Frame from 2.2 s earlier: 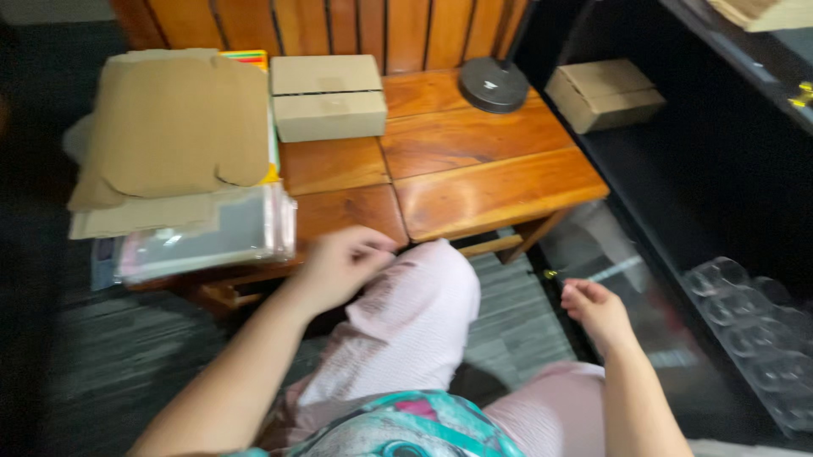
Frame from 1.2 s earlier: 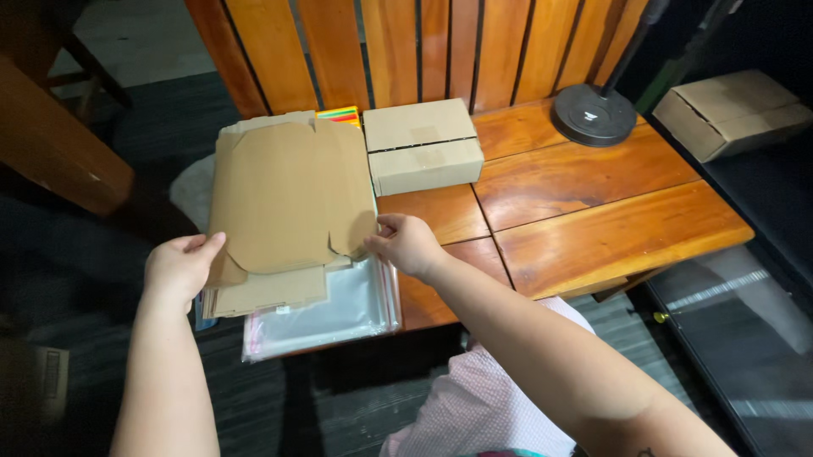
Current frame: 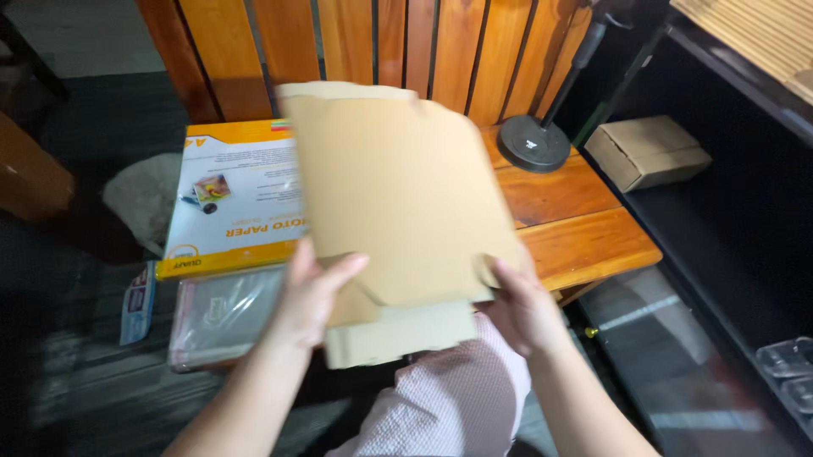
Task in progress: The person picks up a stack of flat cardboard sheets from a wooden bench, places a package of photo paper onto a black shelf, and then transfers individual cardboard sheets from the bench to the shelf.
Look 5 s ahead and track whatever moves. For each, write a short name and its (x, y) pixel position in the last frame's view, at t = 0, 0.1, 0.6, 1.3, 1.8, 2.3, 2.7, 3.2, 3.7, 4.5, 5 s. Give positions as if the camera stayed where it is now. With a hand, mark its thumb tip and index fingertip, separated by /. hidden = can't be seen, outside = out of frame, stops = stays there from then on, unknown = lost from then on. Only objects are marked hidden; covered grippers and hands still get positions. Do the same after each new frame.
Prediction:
stack of flat cardboard sheets: (400, 209) (453, 208) (604, 251) (605, 254) (605, 255) (611, 250) (602, 252) (555, 248) (553, 251) (556, 249) (551, 245)
left hand: (381, 263)/(345, 227) (428, 265)/(393, 223) (557, 283)/(538, 253) (639, 364)/(634, 301) (654, 318)/(655, 301) (642, 310)/(666, 274) (604, 273)/(628, 235) (502, 236)/(482, 224) (493, 257)/(480, 250) (467, 253)/(466, 259) (466, 258)/(456, 262)
right hand: (495, 265)/(500, 236) (537, 266)/(545, 236) (649, 323)/(670, 298) (687, 325)/(648, 301) (702, 331)/(644, 299) (633, 328)/(628, 316) (613, 336)/(610, 320) (611, 332)/(606, 318) (634, 336)/(637, 323) (643, 328)/(650, 313) (632, 310)/(659, 298)

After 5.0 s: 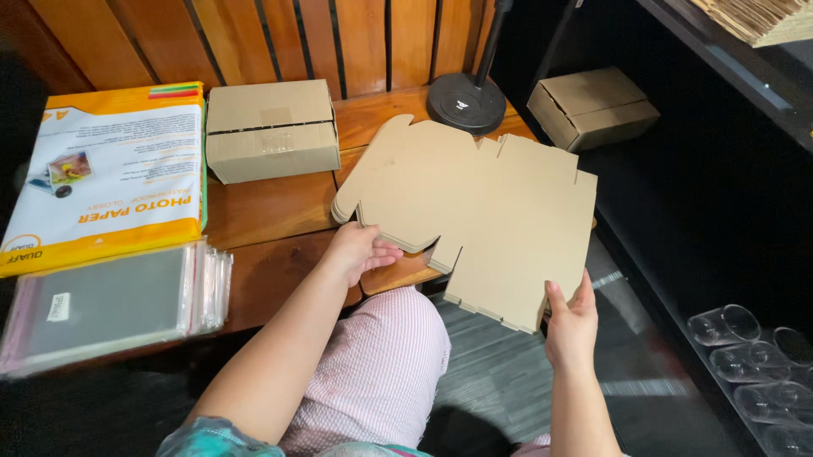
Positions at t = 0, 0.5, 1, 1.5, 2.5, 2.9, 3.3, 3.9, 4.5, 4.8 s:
stack of flat cardboard sheets: (473, 213) (468, 213) (453, 195) stops
orange and white photo paper pack: (108, 175) (108, 175) (108, 175) (108, 175) (93, 169) (106, 169) (104, 167) (80, 211) (407, 202) (578, 260)
left hand: (380, 232)/(376, 236) (386, 239)/(385, 245) (384, 248)/(379, 247) (191, 232)/(189, 224) (54, 216)/(49, 217) (49, 200)/(60, 209) (52, 196)/(59, 190) (31, 251)/(58, 184) (368, 286)/(374, 214) (454, 275)/(493, 225)
right hand: (550, 282)/(582, 267) (547, 281)/(582, 265) (576, 280)/(594, 273) (552, 287)/(558, 277) (193, 238)/(195, 234) (196, 217)/(203, 217) (208, 203)/(216, 200) (274, 248)/(276, 237) (489, 395)/(517, 328) outside/(686, 396)

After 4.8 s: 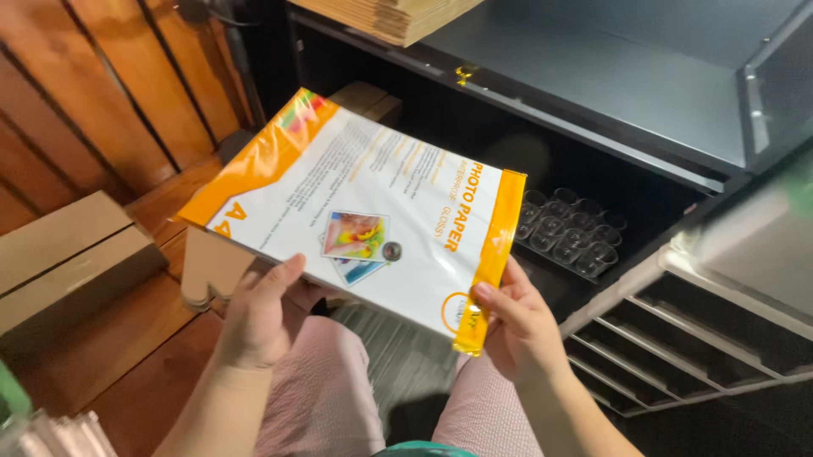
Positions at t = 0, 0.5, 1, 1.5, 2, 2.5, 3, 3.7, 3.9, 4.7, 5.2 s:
orange and white photo paper pack: (368, 209) (506, 120) (598, 65) (586, 65) (586, 68) (580, 66) (576, 67) (578, 67) (577, 75) stops
left hand: (302, 265)/(312, 221) (396, 129)/(393, 100) (534, 42)/(487, 42) (532, 56)/(474, 44) (523, 78)/(509, 54) (500, 68)/(497, 52) (498, 70)/(493, 51) (493, 71)/(489, 50) (488, 78)/(478, 31) (349, 294)/(349, 292) (348, 313)/(347, 314)
right hand: (477, 297)/(471, 251) (628, 182)/(613, 146) (695, 97)/(694, 94) (670, 95)/(686, 97) (642, 135)/(668, 113) (633, 133)/(660, 114) (632, 133)/(657, 121) (632, 132)/(656, 122) (638, 133)/(676, 106) (478, 314)/(478, 312) (483, 325)/(489, 339)

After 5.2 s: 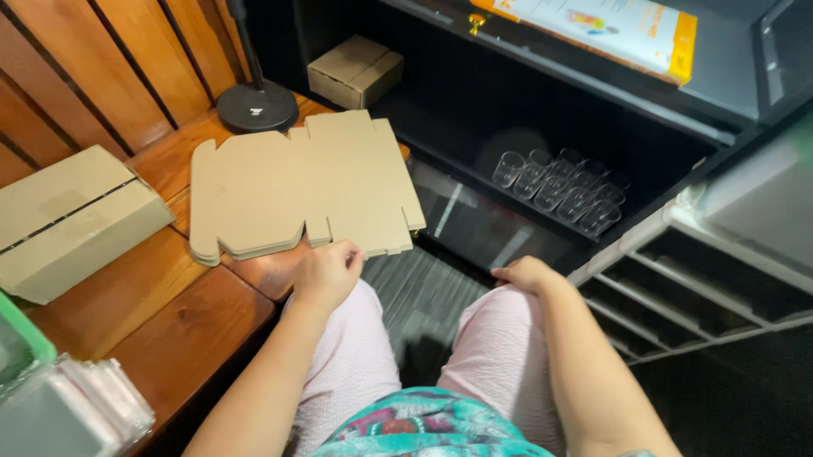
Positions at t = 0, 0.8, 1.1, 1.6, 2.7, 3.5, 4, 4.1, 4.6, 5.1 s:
die-cut cardboard sheet: hidden hidden hidden hidden (305, 185) (304, 181) (306, 180) (309, 177) (369, 158) (373, 175)
left hand: (359, 262)/(358, 263) (346, 271)/(347, 267) (338, 289)/(338, 277) (216, 237)/(194, 232) (225, 252)/(186, 241) (193, 230)/(184, 238) (167, 216)/(186, 221) (183, 198)/(204, 201) (367, 223)/(352, 208) (361, 221)/(337, 206)
right hand: (488, 277)/(493, 290) (509, 302)/(513, 304) (509, 306)/(512, 304) (492, 296)/(493, 294) (418, 232)/(429, 218) (424, 213)/(429, 206) (431, 216)/(429, 209) (430, 217)/(428, 209) (472, 201)/(432, 213) (404, 233)/(414, 222)

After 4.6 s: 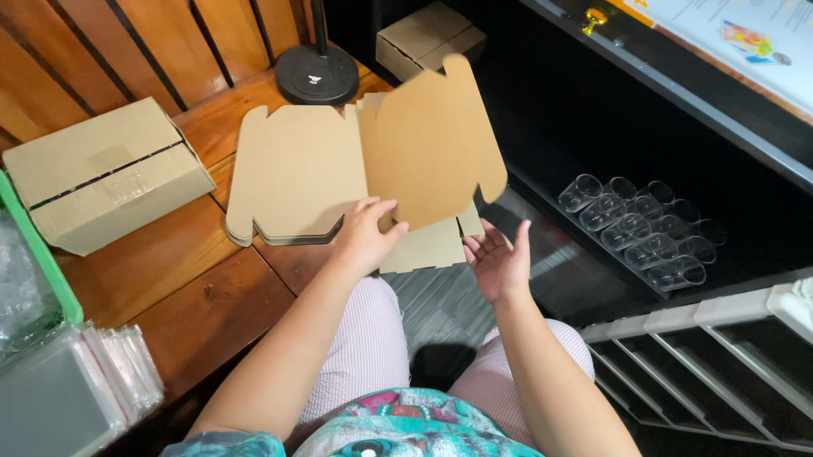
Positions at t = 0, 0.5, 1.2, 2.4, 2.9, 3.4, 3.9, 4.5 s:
die-cut cardboard sheet: (426, 159) (426, 176) (427, 187) (581, 46) outside outside (751, 14) (748, 14)
left hand: (410, 233)/(396, 211) (404, 227)/(381, 204) (406, 191)/(388, 174) (442, 92)/(421, 98) outside outside outside outside
right hand: (532, 228)/(482, 229) (447, 246)/(460, 234) (495, 249)/(489, 246) (739, 195)/(779, 170) outside outside outside outside

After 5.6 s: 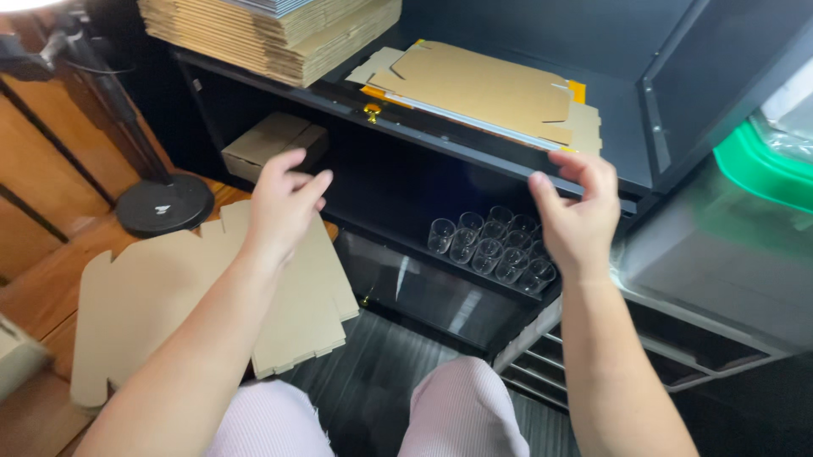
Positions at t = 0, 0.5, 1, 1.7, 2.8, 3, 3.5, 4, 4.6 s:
die-cut cardboard sheet: hidden (218, 289) (218, 289) (218, 289) (215, 287) (214, 287) (206, 276) (293, 236) (303, 253)
left hand: (328, 179)/(302, 164) (154, 369)/(131, 365) (139, 391)/(72, 393) (116, 399)/(64, 399) (110, 391)/(68, 394) (102, 390)/(52, 387) (29, 348)/(68, 311) (264, 305)/(242, 304) (263, 293)/(242, 302)
right hand: (539, 182)/(555, 160) (372, 295)/(370, 282) (286, 349)/(284, 323) (278, 342)/(280, 319) (279, 345)/(281, 319) (281, 345)/(282, 319) (282, 346)/(283, 321) (285, 344)/(293, 323) (288, 354)/(296, 327)

